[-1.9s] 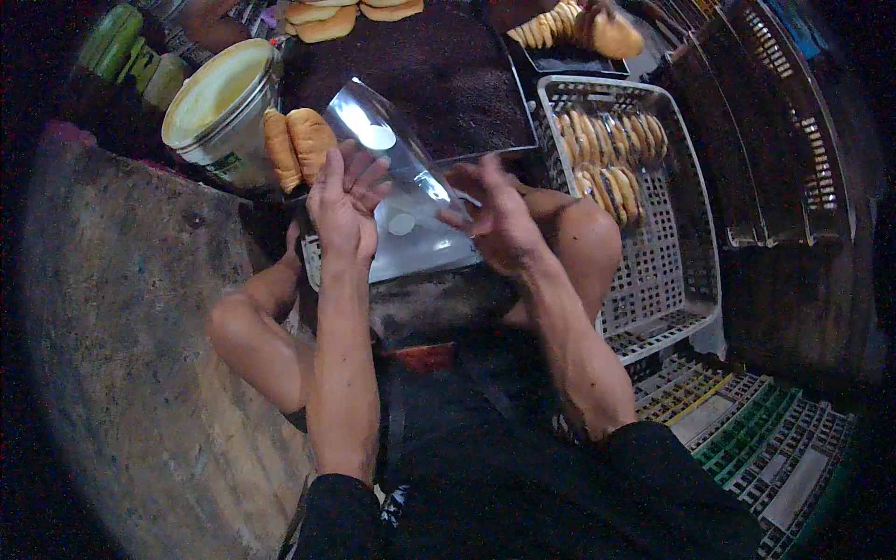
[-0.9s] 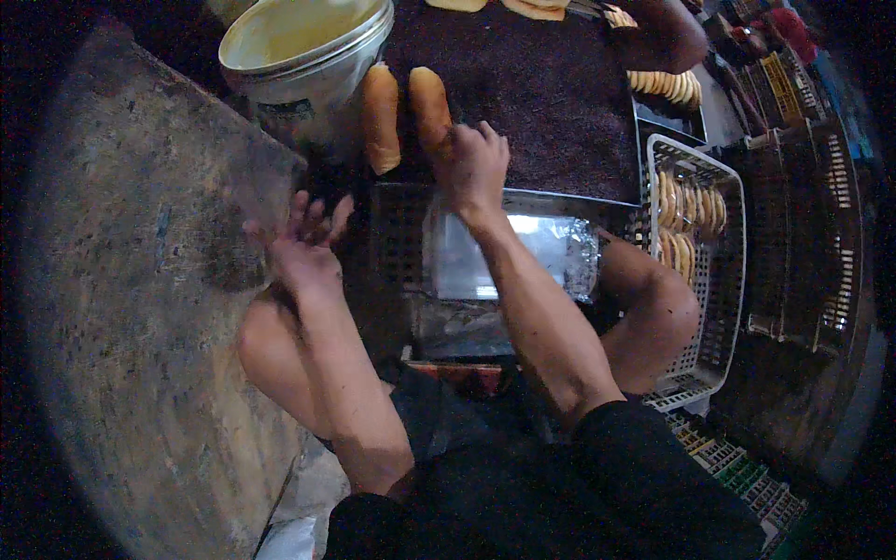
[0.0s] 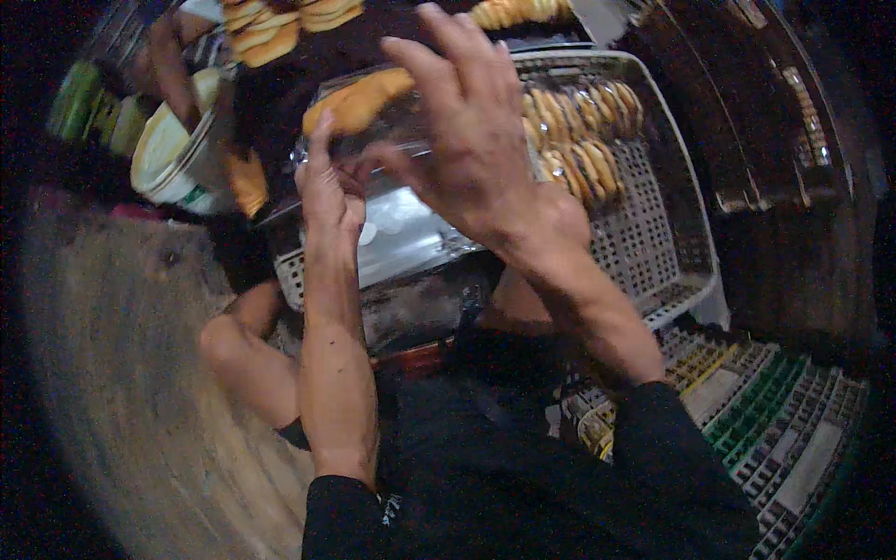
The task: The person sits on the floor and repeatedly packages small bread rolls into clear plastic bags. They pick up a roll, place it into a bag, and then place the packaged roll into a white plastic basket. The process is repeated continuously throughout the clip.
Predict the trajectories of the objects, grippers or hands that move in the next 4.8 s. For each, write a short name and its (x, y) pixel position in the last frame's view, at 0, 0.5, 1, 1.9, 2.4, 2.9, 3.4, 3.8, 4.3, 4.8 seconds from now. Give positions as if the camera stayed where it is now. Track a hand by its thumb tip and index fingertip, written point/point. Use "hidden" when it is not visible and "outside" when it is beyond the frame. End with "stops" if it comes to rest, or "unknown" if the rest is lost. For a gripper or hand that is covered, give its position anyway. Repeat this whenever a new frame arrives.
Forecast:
golden bread roll: (358, 104) (616, 171) hidden hidden hidden hidden hidden hidden hidden hidden
golden bread roll: hidden hidden hidden hidden (255, 165) (255, 165) (299, 122) (283, 137) (612, 91) hidden
clear plastic bag: (361, 112) (615, 171) hidden hidden hidden hidden hidden hidden hidden hidden
clear plastic bag: hidden (403, 226) (366, 154) (312, 182) (232, 227) (221, 200) (230, 181) (311, 132) (594, 95) hidden
left hand: (317, 117)/(343, 114) (403, 246)/(376, 258) (321, 189)/(326, 189) (231, 198)/(245, 200) (191, 264)/(205, 242) (185, 251)/(199, 237) (175, 243)/(198, 225) (255, 164)/(277, 144) (451, 176)/(433, 186) (416, 220)/(402, 236)
right hand: (409, 124)/(401, 68) (621, 143)/(632, 128) (421, 159)/(424, 165) (379, 169)/(383, 175) (299, 175)/(311, 149) (316, 146)/(334, 132) (359, 98)/(370, 93) (344, 116)/(363, 84) (602, 128)/(619, 97) (456, 187)/(450, 150)

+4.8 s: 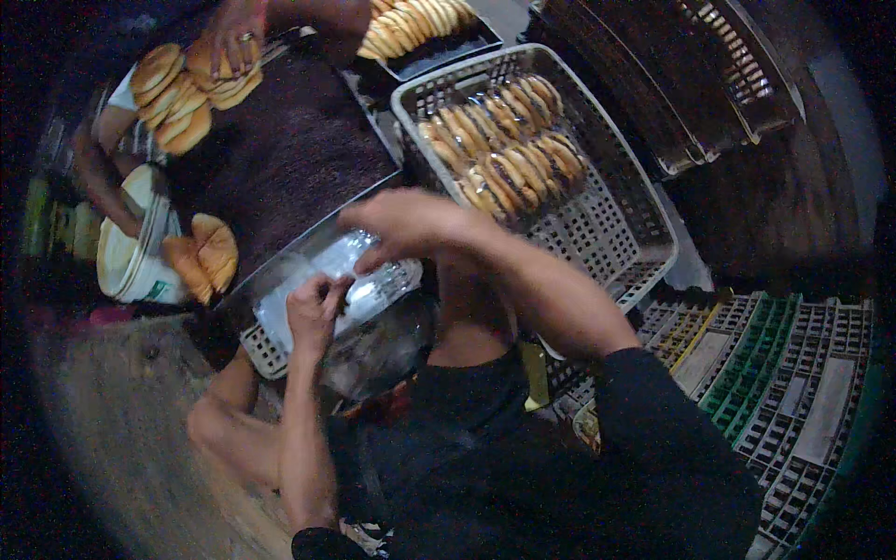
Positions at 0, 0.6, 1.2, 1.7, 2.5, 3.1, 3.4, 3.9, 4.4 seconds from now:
golden bread roll: (216, 251) (216, 251) (251, 213) (244, 224) hidden hidden hidden hidden hidden
clear plastic bag: (336, 280) (237, 262) (178, 302) (237, 237) hidden hidden hidden hidden hidden
shiny stack of plastic bags: (336, 288) (336, 288) (336, 288) (336, 288) (335, 286) (322, 295) (328, 286) (356, 251) (332, 300)
left hand: (344, 277)/(338, 294) (195, 286)/(209, 284) (154, 362)/(168, 329) (200, 272)/(226, 233) (343, 304)/(328, 321) (279, 323)/(259, 335) (299, 320)/(286, 330) (309, 145)/(284, 98) (210, 223)/(199, 212)
right hand: (365, 240)/(353, 205) (268, 245)/(279, 255) (267, 199)/(266, 180) (263, 240)/(266, 187) (485, 104)/(494, 79) (353, 280)/(371, 265) (346, 280)/(362, 273) (332, 181)/(342, 146) (354, 300)/(369, 298)

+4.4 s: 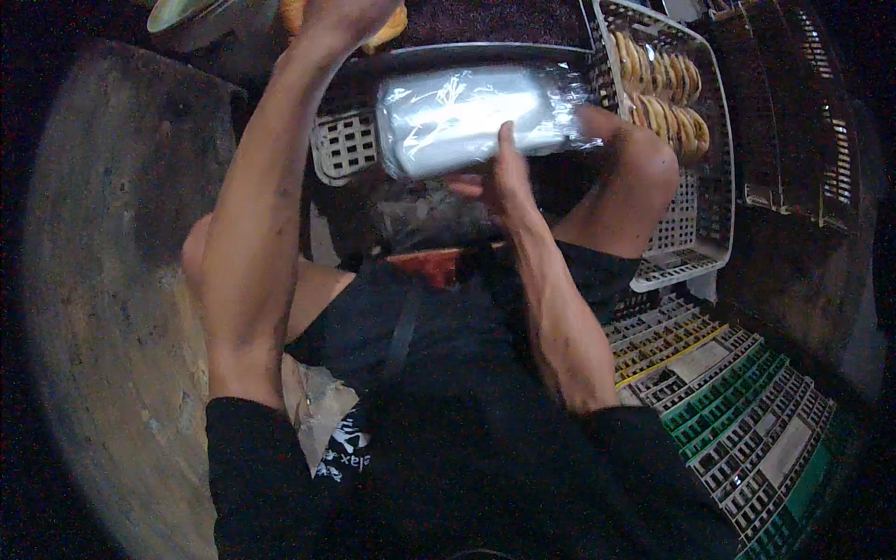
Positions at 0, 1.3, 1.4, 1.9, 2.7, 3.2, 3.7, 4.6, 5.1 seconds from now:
clear plastic bag: hidden hidden hidden hidden hidden hidden hidden (606, 86) (511, 88)
thick pack of plastic bags: (434, 217) (445, 225) (460, 235) outside (432, 170) (243, 285) (271, 195) (453, 215) (453, 215)
left hand: outside (410, 215)/(381, 225) (413, 220)/(390, 220) outside (277, 226)/(316, 180) (172, 359)/(165, 339) (153, 314)/(174, 275) (418, 186)/(365, 157) (438, 82)/(455, 83)
right hand: (503, 132)/(498, 142) (475, 213)/(488, 219) (499, 229)/(509, 216) outside (534, 141)/(550, 113) (487, 111)/(471, 124) (491, 127)/(464, 92) (607, 100)/(603, 91) (603, 92)/(573, 111)

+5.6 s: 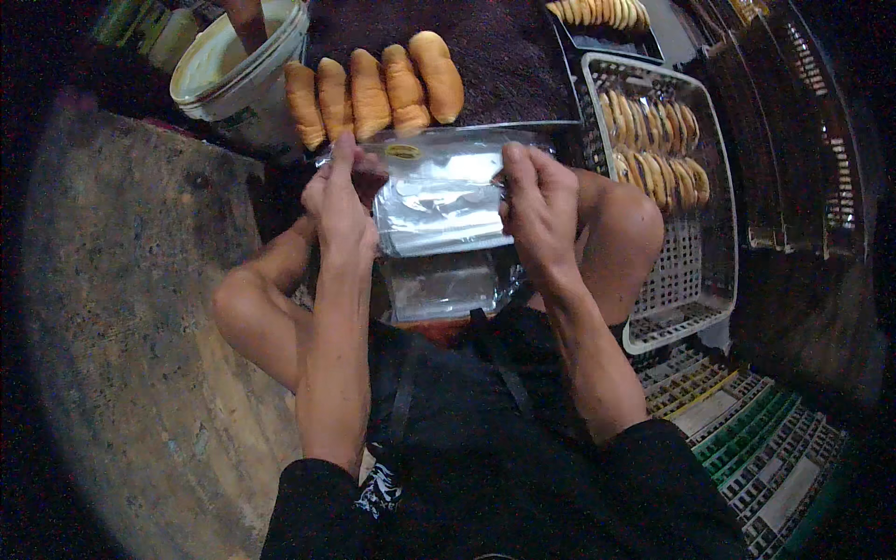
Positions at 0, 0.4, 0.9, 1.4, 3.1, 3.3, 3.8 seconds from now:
golden bread roll: (437, 76) (469, 62) (475, 87) (665, 112) hidden hidden hidden
golden bread roll: (406, 91) (406, 91) (406, 91) (406, 91) (479, 86) (532, 91) (428, 64)
clear plastic bag: (427, 165) (329, 87) (471, 89) (655, 110) hidden hidden hidden
clear plastic bag: hidden hidden hidden hidden (312, 104) (393, 79) (420, 78)
left hand: (342, 140)/(355, 149) (261, 129)/(292, 122) (355, 95)/(377, 71) (636, 67)/(622, 69) (258, 133)/(286, 133) (302, 93)/(335, 72) (357, 100)/(390, 75)
right hand: (499, 152)/(496, 174) (503, 81)/(512, 80) (551, 80)/(563, 61) (682, 147)/(725, 108) (508, 94)/(501, 85) (602, 90)/(577, 80) (470, 137)/(483, 116)

